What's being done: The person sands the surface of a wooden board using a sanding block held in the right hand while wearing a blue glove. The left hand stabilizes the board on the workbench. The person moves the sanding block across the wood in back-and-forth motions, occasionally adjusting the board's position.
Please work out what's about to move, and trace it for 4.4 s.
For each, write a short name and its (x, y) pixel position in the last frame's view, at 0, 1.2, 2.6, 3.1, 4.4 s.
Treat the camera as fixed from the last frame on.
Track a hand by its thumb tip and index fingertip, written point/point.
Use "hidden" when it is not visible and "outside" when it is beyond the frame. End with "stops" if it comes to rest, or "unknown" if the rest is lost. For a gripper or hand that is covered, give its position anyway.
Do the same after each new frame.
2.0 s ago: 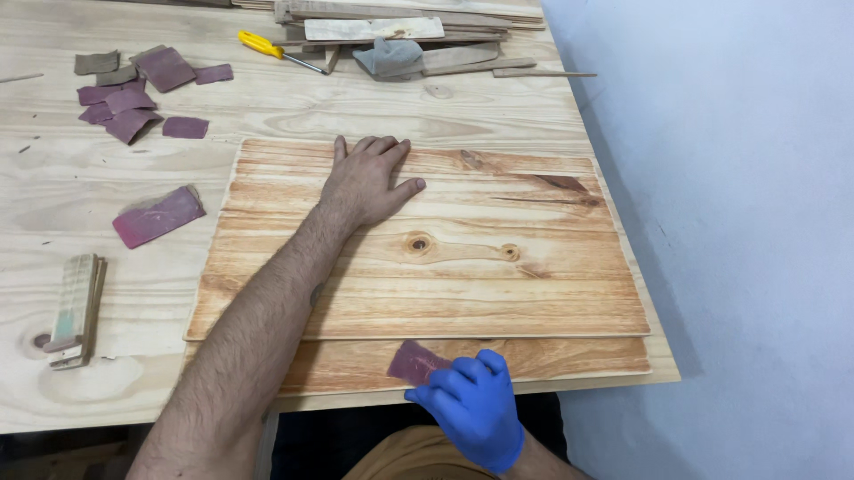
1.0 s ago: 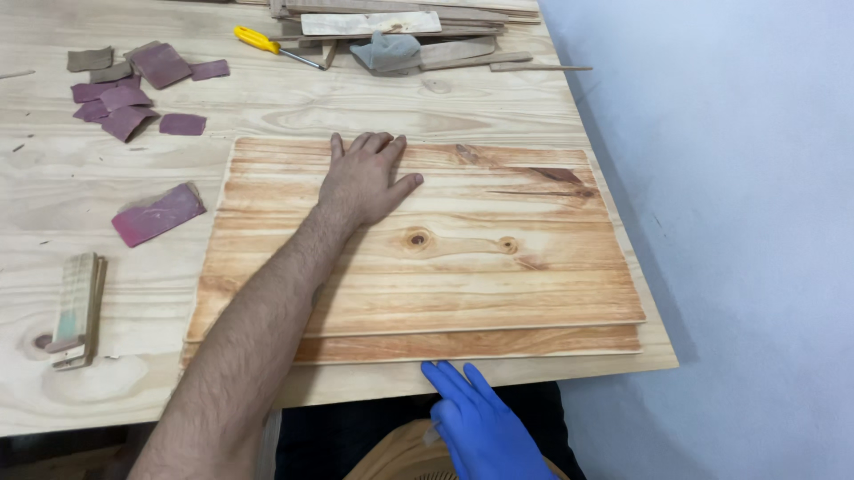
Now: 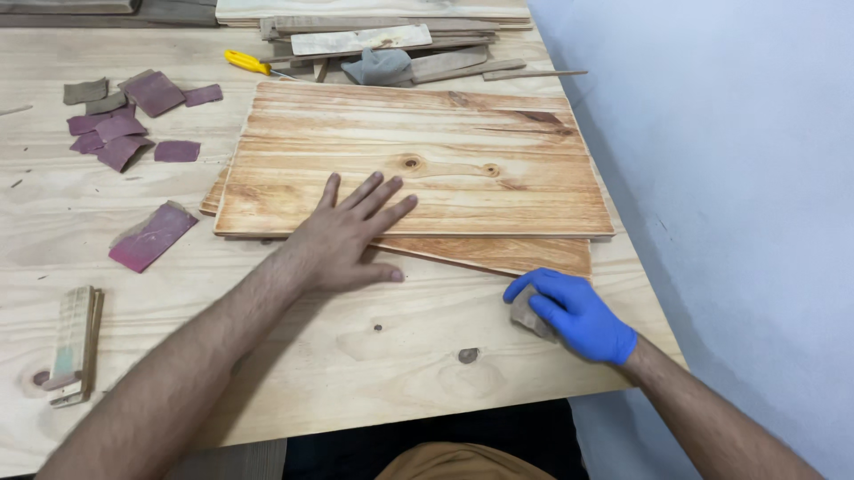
pine board with dark corner streak: (412, 159) (416, 165) (420, 294) stops
folded purple sandpaper: (532, 312) (566, 215) (533, 302) (450, 363) (475, 308)
left hand: (410, 263)/(414, 193) (389, 254)/(409, 217) (386, 228)/(391, 194) (376, 229)/(377, 199) (472, 312)/(479, 279)
right hand: (524, 294)/(509, 301) (576, 190)/(570, 203) (531, 296)/(542, 291) (448, 420)/(449, 390) (479, 315)/(490, 316)

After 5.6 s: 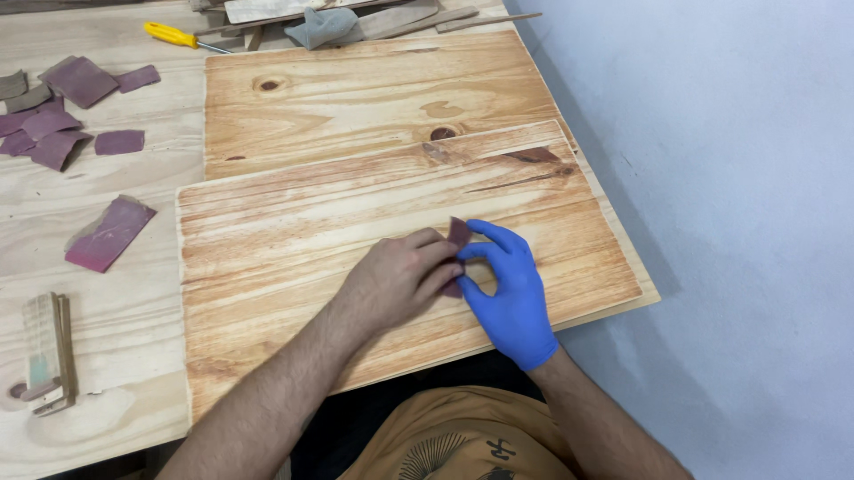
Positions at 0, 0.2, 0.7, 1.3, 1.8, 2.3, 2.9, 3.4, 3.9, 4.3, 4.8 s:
folded purple sandpaper: (455, 253) (445, 259) (497, 190) (533, 206) (604, 247) (589, 228) (582, 226) (581, 223) (604, 243) (543, 292) (480, 303)
left hand: (460, 269)/(470, 248) (439, 262)/(447, 216) (335, 186)/(311, 159) stops
right hand: (463, 274)/(461, 252) (456, 275)/(443, 257) (457, 260)/(475, 193) (481, 261)/(527, 196) (538, 291)/(593, 232) (525, 271)/(572, 215) (520, 276)/(572, 213) (526, 280)/(570, 213) (531, 295)/(580, 230) (486, 363)/(534, 274) (449, 382)/(473, 274)

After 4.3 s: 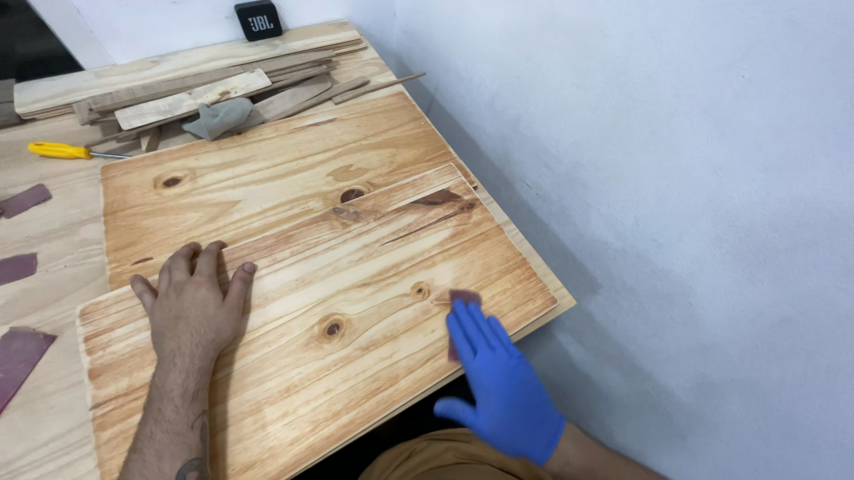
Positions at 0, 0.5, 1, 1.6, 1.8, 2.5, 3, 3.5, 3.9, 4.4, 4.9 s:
pine board with dark corner streak: (328, 321) (328, 321) (328, 321) (328, 321) (328, 321) (328, 321) (328, 321) (328, 321) (328, 321) (328, 321) (336, 291)
folded purple sandpaper: (462, 321) (401, 347) (381, 295) (359, 335) (383, 275) (415, 246) (420, 249) (448, 244) (397, 315) (381, 339) (340, 283)
left hand: (248, 268)/(219, 249) (244, 267)/(216, 248) (246, 265)/(218, 247) (241, 266)/(212, 249) (239, 267)/(210, 250) (239, 267)/(209, 249) (238, 266)/(208, 248) (242, 267)/(215, 248) (243, 267)/(214, 250) outside/(214, 416) (230, 464)/(164, 400)
right hand: (424, 404)/(450, 306) (384, 434)/(390, 320) (379, 358)/(379, 269) (360, 411)/(351, 310) (374, 368)/(360, 277) (390, 316)/(402, 243) (391, 320)/(405, 249) (417, 320)/(429, 248) (391, 398)/(379, 296) (397, 412)/(369, 312) (349, 343)/(337, 266)

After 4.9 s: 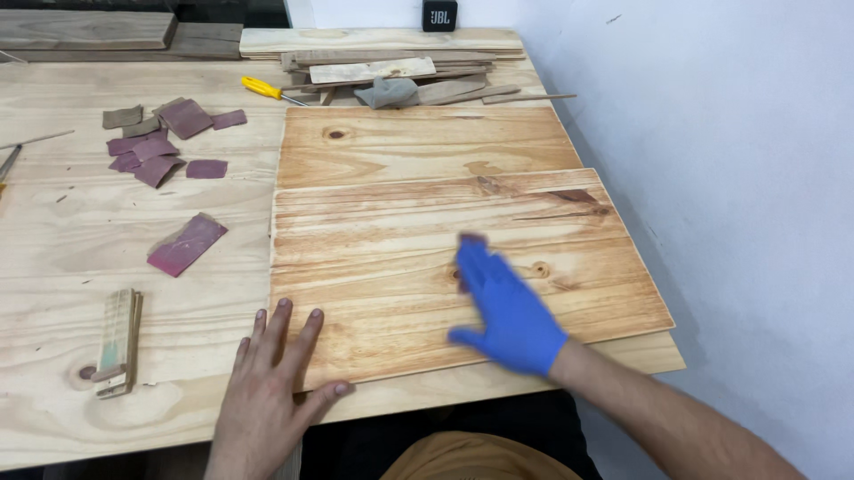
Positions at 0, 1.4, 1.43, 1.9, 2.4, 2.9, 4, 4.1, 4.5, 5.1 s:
folded purple sandpaper: (468, 261) (448, 188) (442, 199) (418, 259) (370, 313) (401, 203) (372, 216) (384, 200) (290, 293) (283, 335)
left hand: (343, 380)/(311, 308) (289, 202)/(286, 185) (288, 201)/(286, 185) (282, 204)/(283, 187) (280, 200)/(284, 185) (273, 198)/(281, 183) (260, 197)/(269, 178) (258, 197)/(269, 178) (247, 194)/(261, 176) (253, 180)/(271, 179)
right hand: (459, 318)/(471, 245) (409, 225)/(444, 181) (404, 242)/(439, 191) (390, 336)/(401, 253) (349, 396)/(363, 293) (363, 255)/(396, 200) (338, 292)/(353, 224) (342, 260)/(371, 201) (276, 388)/(273, 294) (278, 434)/(266, 328)

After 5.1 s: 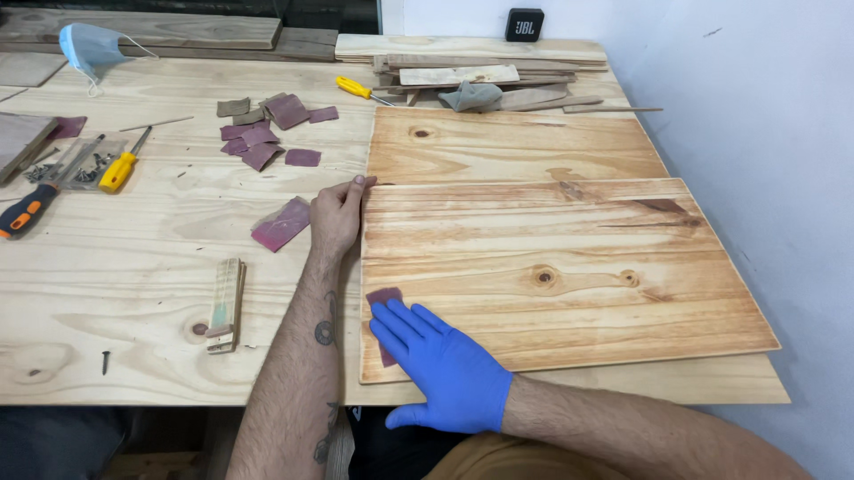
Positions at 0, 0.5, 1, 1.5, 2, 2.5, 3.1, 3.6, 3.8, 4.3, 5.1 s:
pine board with dark corner streak: (546, 269) (543, 275) (539, 273) (539, 274) (540, 273) (538, 270) (536, 275) (530, 274) (525, 274) (510, 275) (523, 274)
folded purple sandpaper: (387, 321) (393, 216) (402, 244) (377, 258) (452, 204) (493, 291) (585, 284) (634, 334) (716, 334) (762, 322) (625, 324)
left hand: (358, 177)/(372, 178) (363, 193)/(369, 178) (360, 191)/(368, 178) (362, 191)/(370, 178) (363, 191)/(370, 177) (365, 190)/(373, 179) (371, 192)/(376, 182) (377, 197)/(376, 187) (375, 197)/(374, 187) (363, 200)/(367, 187) (374, 199)/(374, 187)
right hand: (380, 415)/(370, 313) (354, 279)/(379, 215) (371, 328)/(381, 249) (351, 336)/(368, 252) (414, 270)/(429, 210) (473, 378)/(474, 290) (528, 355)/(564, 280) (589, 382)/(644, 313) (649, 382)/(696, 315) (688, 357)/(744, 305) (586, 390)/(622, 305)

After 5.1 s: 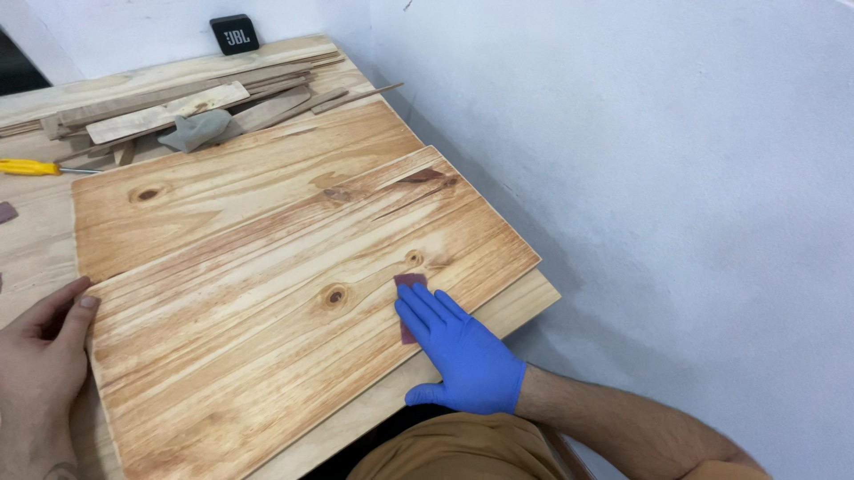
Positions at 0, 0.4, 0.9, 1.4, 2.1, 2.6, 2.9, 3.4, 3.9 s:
folded purple sandpaper: (410, 305) (446, 199) (445, 178) (398, 245) (395, 188) (349, 248) (397, 172) (343, 190) (322, 207)
right hand: (399, 387)/(402, 288) (415, 245)/(440, 187) (415, 220)/(429, 173) (392, 318)/(374, 242) (373, 243)/(374, 178) (352, 320)/(326, 247) (362, 196)/(388, 185) (317, 238)/(329, 190) (302, 269)/(300, 212)

